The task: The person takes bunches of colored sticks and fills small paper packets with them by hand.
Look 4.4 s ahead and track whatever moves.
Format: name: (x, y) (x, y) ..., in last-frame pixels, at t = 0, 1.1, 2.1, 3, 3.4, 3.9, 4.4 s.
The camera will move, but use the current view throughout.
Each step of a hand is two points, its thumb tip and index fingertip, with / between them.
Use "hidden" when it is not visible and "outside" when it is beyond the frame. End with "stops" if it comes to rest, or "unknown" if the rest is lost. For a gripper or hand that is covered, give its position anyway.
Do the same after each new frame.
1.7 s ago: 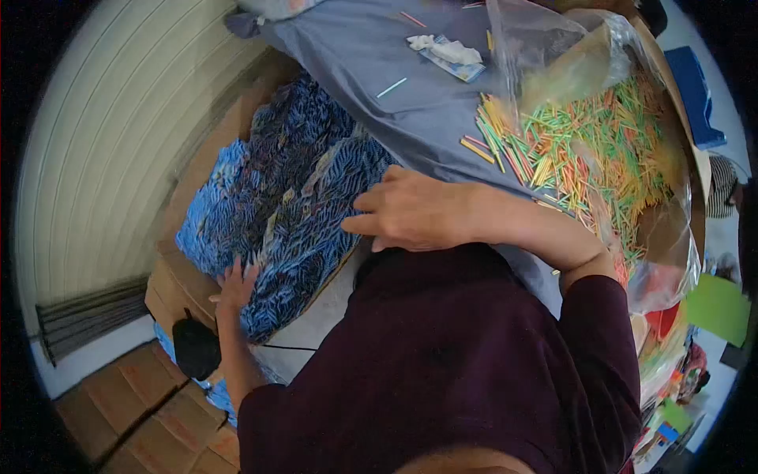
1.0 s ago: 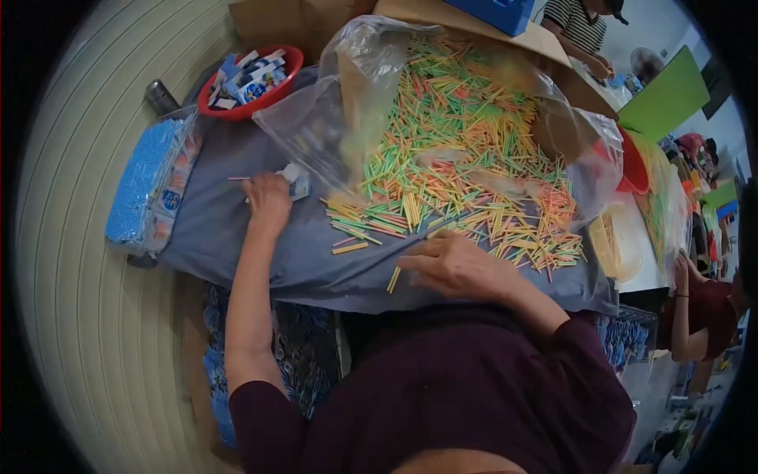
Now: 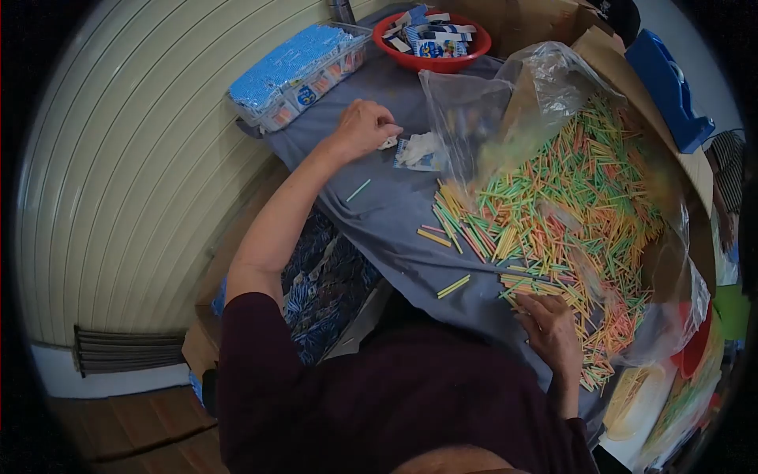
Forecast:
stack of blue and white paper packets: hidden hidden (478, 285) (488, 309) (487, 315) (508, 345) (475, 277)
left hand: (397, 132)/(390, 127) (493, 124)/(506, 107) (452, 282)/(461, 272) (473, 296)/(466, 294) (483, 249)/(481, 247) (484, 200)/(481, 200) (405, 179)/(395, 121)
right hand: (520, 318)/(521, 298) (521, 269)/(520, 251) (490, 327)/(503, 298) (479, 332)/(490, 313) (486, 335)/(490, 313) (509, 368)/(515, 346) (483, 309)/(491, 290)

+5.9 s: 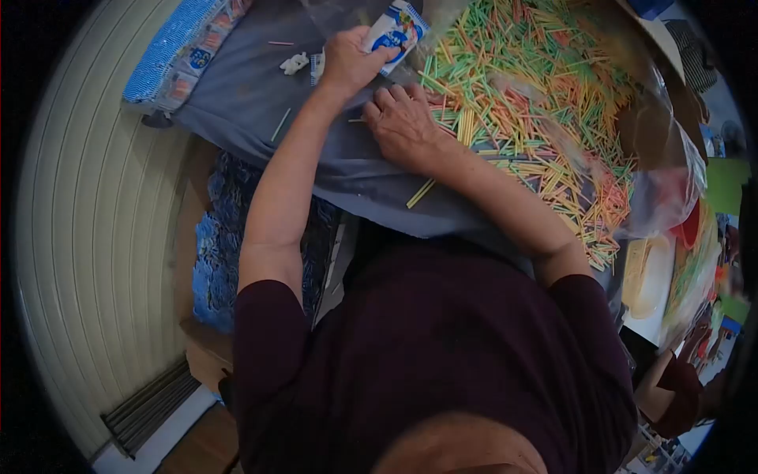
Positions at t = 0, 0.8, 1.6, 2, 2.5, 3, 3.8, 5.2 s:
stack of blue and white paper packets: (394, 33) (378, 50) (376, 54) (385, 64) (383, 69) (386, 136) (381, 136) (369, 82)
pair of yellow-green sticks: (420, 193) (420, 193) (420, 193) hidden hidden hidden (432, 208) (446, 185)
left hand: (394, 54)/(383, 46) (382, 66)/(364, 64) (378, 75)/(359, 69) (386, 85)/(375, 73) (390, 91)/(377, 82) (388, 160)/(372, 145) (388, 157)/(374, 145) (360, 97)/(358, 79)
right hand: (375, 126)/(376, 114) (498, 125)/(492, 87) (538, 135)/(532, 119) (468, 163)/(458, 159) (436, 173)/(430, 168) (460, 195)/(454, 174) (448, 203)/(444, 187) (469, 192)/(467, 189)

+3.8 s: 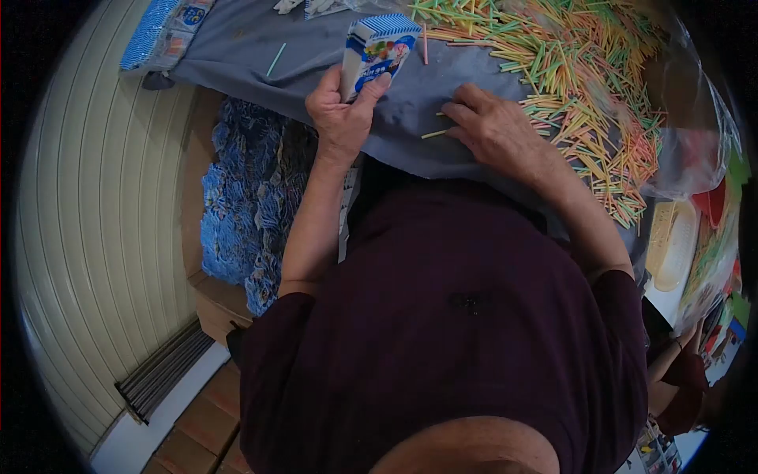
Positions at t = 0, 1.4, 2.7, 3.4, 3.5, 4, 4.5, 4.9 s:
stack of blue and white paper packets: (377, 57) (364, 11) (382, 35) stops
pair of yellow-green sticks: (436, 132) (447, 81) hidden hidden hidden hidden hidden hidden
left hand: (385, 77)/(369, 67) (353, 21)/(349, 3) outside unknown
right hand: (456, 129)/(450, 110) (481, 119)/(477, 115) (570, 104)/(569, 76) (585, 149)/(587, 142) (590, 161)/(592, 156) (586, 172)/(585, 169) (578, 175)/(578, 167) (579, 179)/(586, 173)

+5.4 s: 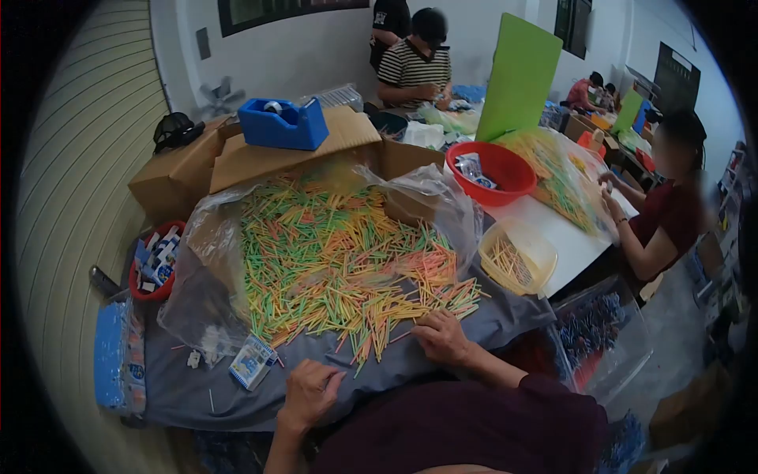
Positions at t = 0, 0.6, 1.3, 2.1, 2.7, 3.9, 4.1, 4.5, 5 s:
left hand: (342, 376)/(337, 376) (227, 343)/(226, 330) (230, 384)/(229, 352) (232, 406)/(228, 367) (168, 416)/(156, 381) (231, 422)/(208, 387) (227, 421)/(205, 387) (225, 440)/(198, 412) outside

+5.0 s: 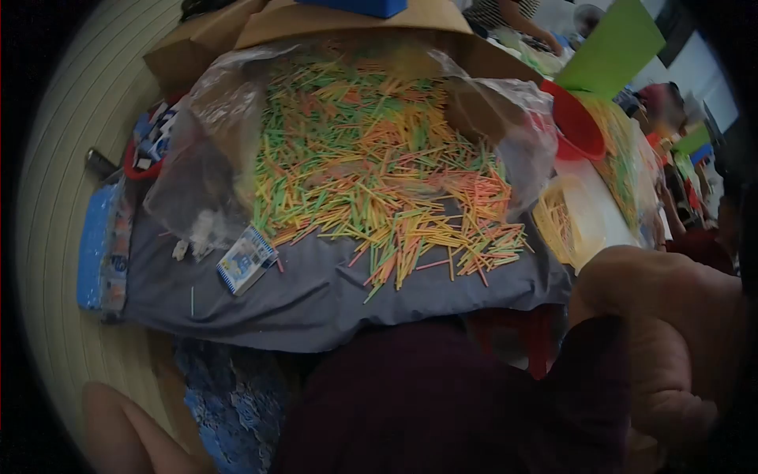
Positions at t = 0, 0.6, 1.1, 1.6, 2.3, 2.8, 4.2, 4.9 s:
blue and white paper packet: hidden hidden hidden (246, 234) (247, 236) (324, 203) (328, 171) (263, 284)
bunch of colored sticks: hidden hidden (382, 155) (377, 142) (405, 136) (423, 137) (333, 163) hidden

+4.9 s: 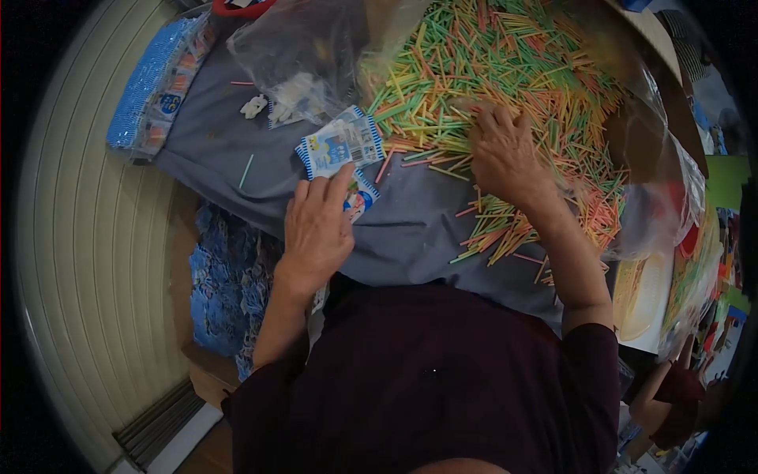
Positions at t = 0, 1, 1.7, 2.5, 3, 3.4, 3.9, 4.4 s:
blue and white paper packet: (354, 196) (355, 195) (341, 208) (269, 167) stops
blue and white paper packet: hidden hidden hidden hidden (360, 135) (359, 133) (443, 123) (523, 134)
bunch of colored sticks: hidden (573, 113) (547, 119) (540, 129) (605, 134) (572, 132) (608, 142) (587, 131)
left hand: (343, 215)/(347, 173) (357, 158)/(324, 143) (333, 216)/(322, 203) (347, 169)/(348, 138) (357, 149)/(359, 136) (353, 149)/(351, 141) (423, 143)/(419, 138) (520, 153)/(524, 140)
right hand: (486, 150)/(483, 135) (545, 101)/(534, 101) (521, 113)/(512, 118) (514, 123)/(509, 107) (581, 108)/(561, 98) (550, 113)/(530, 113) (603, 113)/(538, 86) (565, 117)/(520, 77)

